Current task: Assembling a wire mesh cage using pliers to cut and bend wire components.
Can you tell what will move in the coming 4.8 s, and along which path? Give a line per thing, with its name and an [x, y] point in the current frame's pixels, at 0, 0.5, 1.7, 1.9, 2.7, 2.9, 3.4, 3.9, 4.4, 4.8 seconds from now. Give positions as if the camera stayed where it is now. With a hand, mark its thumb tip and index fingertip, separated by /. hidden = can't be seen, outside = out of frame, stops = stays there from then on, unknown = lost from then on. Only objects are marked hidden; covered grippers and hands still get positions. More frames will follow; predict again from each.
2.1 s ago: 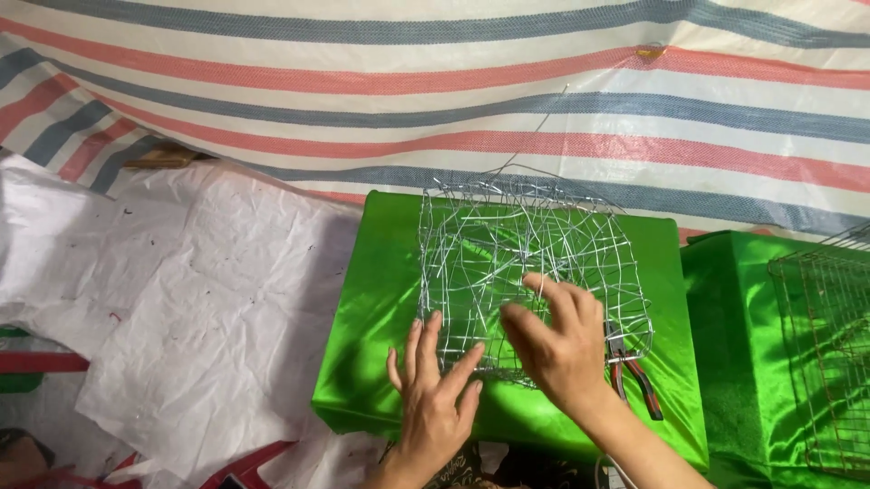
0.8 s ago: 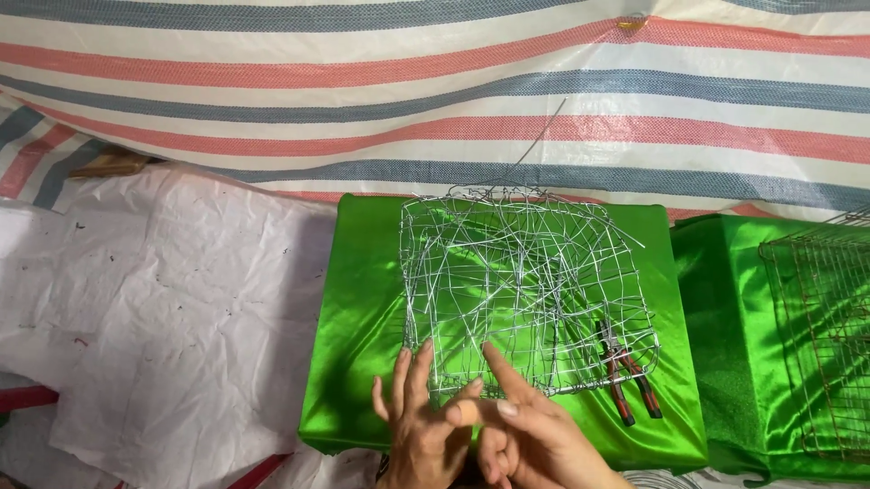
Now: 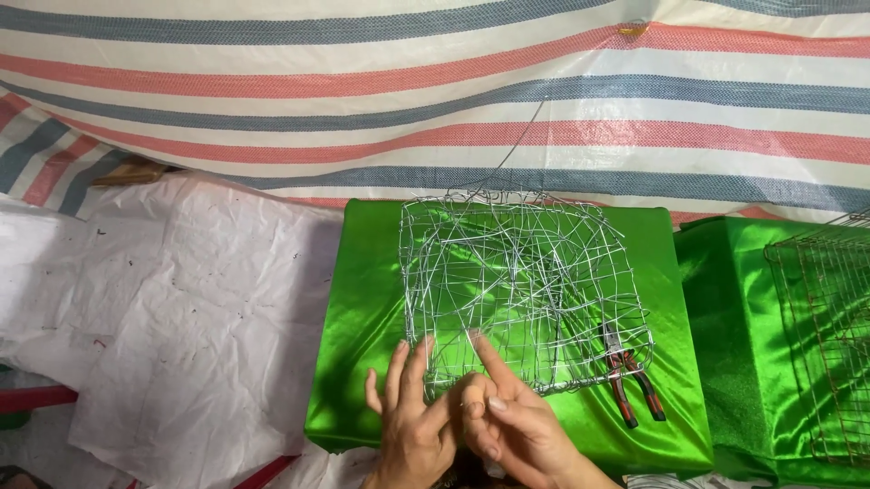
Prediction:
left hand: [462, 404]/[468, 385] [443, 321]/[448, 300] [469, 295]/[464, 276] [470, 296]/[468, 276] [482, 293]/[480, 258] [479, 317]/[471, 274] [460, 357]/[456, 324] [461, 357]/[458, 328] [462, 368]/[449, 336] [505, 372]/[506, 357]
right hand: [487, 404]/[469, 332] [493, 406]/[471, 334] [494, 416]/[472, 336] [495, 416]/[472, 337] [493, 418]/[471, 336] [494, 418]/[472, 336] [493, 409]/[472, 332] [496, 388]/[471, 337] [516, 444]/[506, 388] [586, 398]/[589, 374]

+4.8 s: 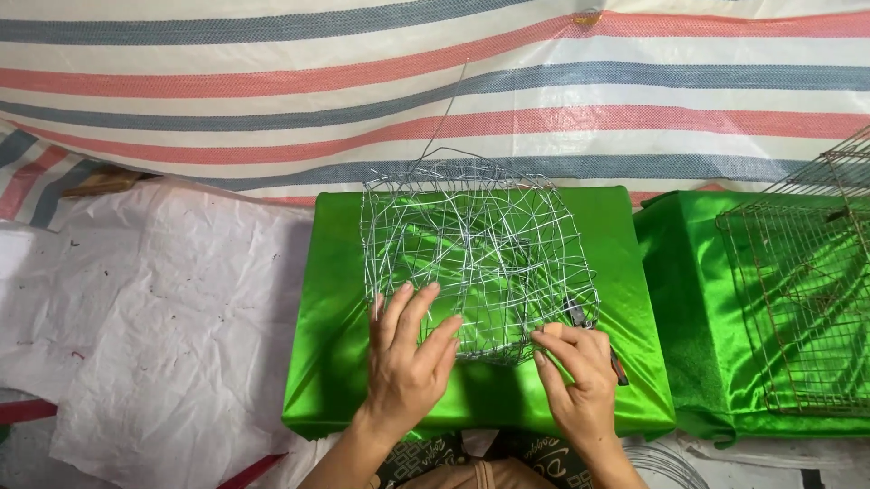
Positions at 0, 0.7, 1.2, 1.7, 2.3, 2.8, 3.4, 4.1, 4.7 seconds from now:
left hand: [457, 335]/[456, 319] [480, 348]/[479, 308] [472, 331]/[479, 293] [495, 330]/[505, 286] [498, 328]/[504, 290] [491, 322]/[497, 291] [491, 282]/[481, 230] [476, 274]/[485, 197] [483, 267]/[501, 229]
right hand: [536, 356]/[537, 333] [502, 310]/[508, 289] [503, 293]/[501, 278] [520, 239]/[509, 225] [516, 245]/[499, 228] [496, 235]/[495, 227] [490, 240]/[494, 230] [503, 238]/[500, 231] [527, 286]/[534, 267]

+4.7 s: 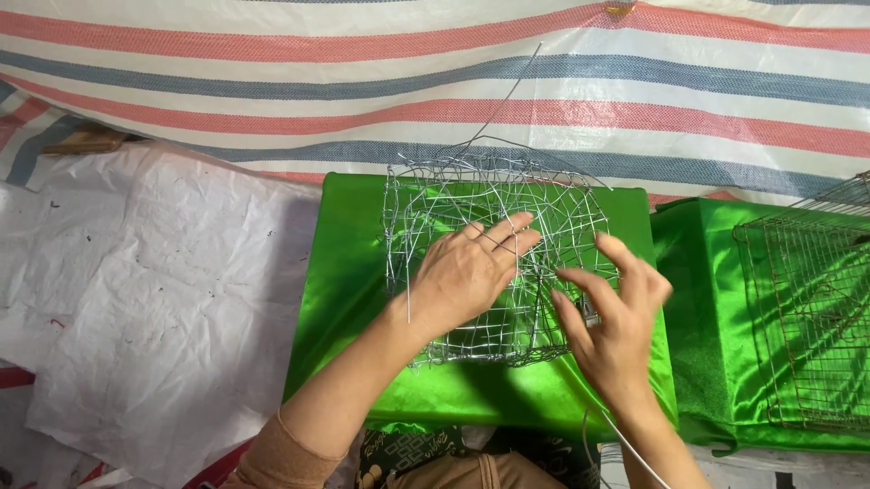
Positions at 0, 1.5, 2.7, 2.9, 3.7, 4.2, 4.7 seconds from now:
red and black pliers: hidden [728, 350] [588, 303] stops
left hand: [514, 266]/[537, 228] [529, 282]/[528, 239] stops
right hand: [559, 289]/[568, 270] [707, 380]/[705, 373] [610, 335]/[616, 330] [609, 339]/[626, 338] [612, 330]/[630, 330] [616, 331]/[632, 329] [608, 329]/[624, 326]

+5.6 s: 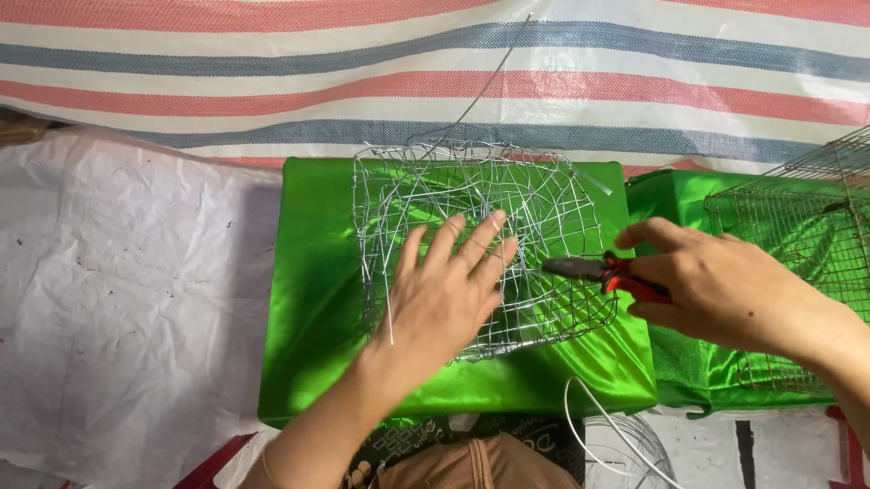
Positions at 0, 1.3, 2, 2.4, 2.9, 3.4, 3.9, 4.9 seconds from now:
silver wire mesh cage: [481, 249] [457, 256] [458, 254] [458, 254] [454, 252] [455, 252] [453, 254] [461, 249]
red and black pliers: [608, 273] [550, 317] [546, 324] [543, 325] [545, 325] [542, 325] [537, 324] [532, 342]
left hand: [502, 299]/[513, 241] [483, 356]/[479, 337] [486, 355]/[470, 331] [484, 355]/[469, 337] [480, 346]/[460, 347] [478, 344]/[465, 330] [472, 335]/[464, 335] [480, 345]/[474, 347]
right hand: [632, 304]/[629, 287] [590, 357]/[570, 343] [570, 361]/[595, 365] [568, 364]/[584, 368] [572, 362]/[567, 358] [567, 357]/[579, 362] [564, 356]/[559, 360] [539, 372]/[561, 375]

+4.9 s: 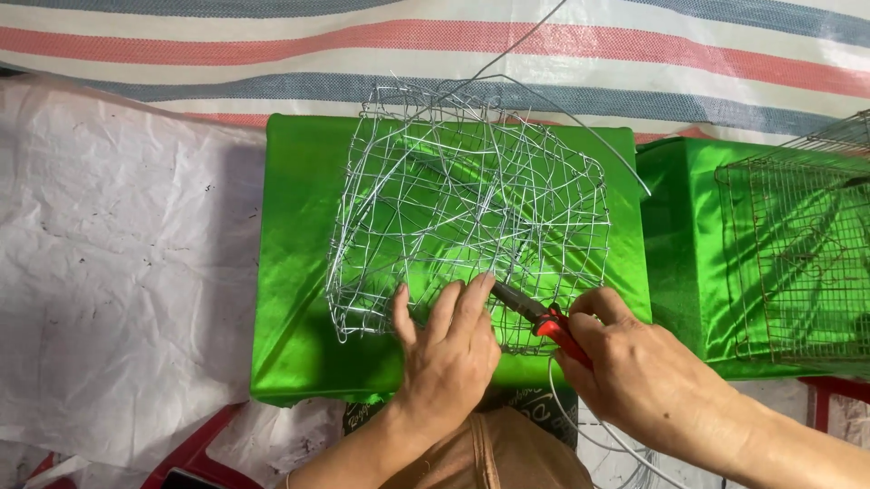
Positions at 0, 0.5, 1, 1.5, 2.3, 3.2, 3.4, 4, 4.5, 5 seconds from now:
silver wire mesh cage: [470, 220] [469, 227] [467, 226] [466, 223] [465, 222] [465, 225] [465, 239] [486, 254] [484, 261] [496, 271]
red and black pliers: [546, 322] [556, 308] [564, 309] [563, 310] [559, 307] [547, 313] [573, 328] [584, 326] [540, 284] [541, 289]
left hand: [490, 324]/[483, 326] [490, 330]/[485, 323] [487, 327]/[482, 331] [490, 327]/[483, 330] [490, 326]/[485, 328] [487, 332]/[484, 325] [495, 344]/[479, 319] [487, 345]/[467, 307] [477, 347]/[478, 312] [412, 322]/[360, 261]
right hand: [555, 354]/[577, 356] [577, 365]/[565, 342] [581, 355]/[604, 363] [583, 349]/[603, 358] [580, 340]/[586, 356] [551, 373]/[563, 373] [599, 391]/[584, 374] [583, 373]/[587, 374] [543, 320]/[555, 313] [600, 325]/[614, 258]

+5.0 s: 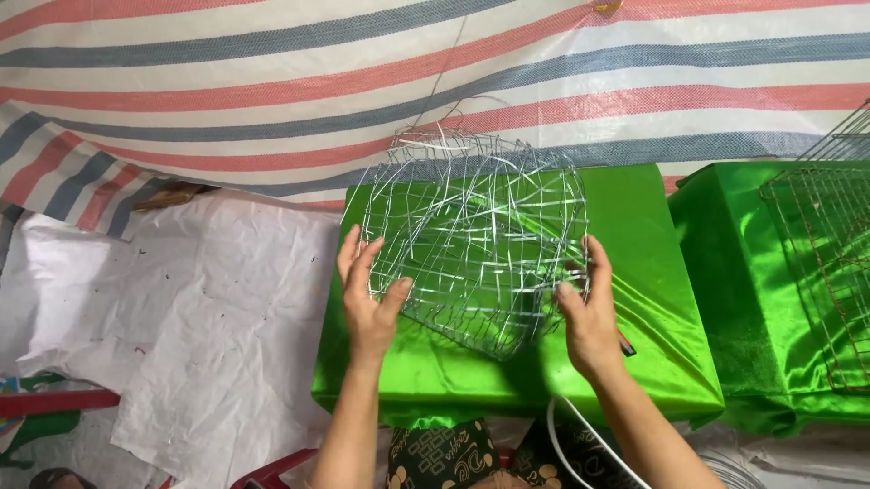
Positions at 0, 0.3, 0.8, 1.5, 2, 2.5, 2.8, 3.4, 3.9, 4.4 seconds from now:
silver wire mesh cage: [474, 242] [469, 228] [484, 233] [492, 197] [468, 228] stops
left hand: [409, 279]/[376, 238] [447, 323]/[384, 279] [427, 333]/[382, 298] [418, 316]/[388, 267] [427, 327]/[382, 305] [428, 321]/[382, 299] [438, 323]/[445, 270] [439, 326]/[444, 271] [446, 308]/[445, 269] [444, 320]/[402, 301]
right hand: [566, 281]/[591, 238] [567, 247]/[590, 189] [552, 288]/[591, 231] [557, 281]/[590, 237] [515, 301]/[552, 270] [516, 301]/[546, 273] [514, 301]/[545, 274] [516, 302]/[548, 277] [510, 302]/[543, 270] [501, 309]/[531, 283]

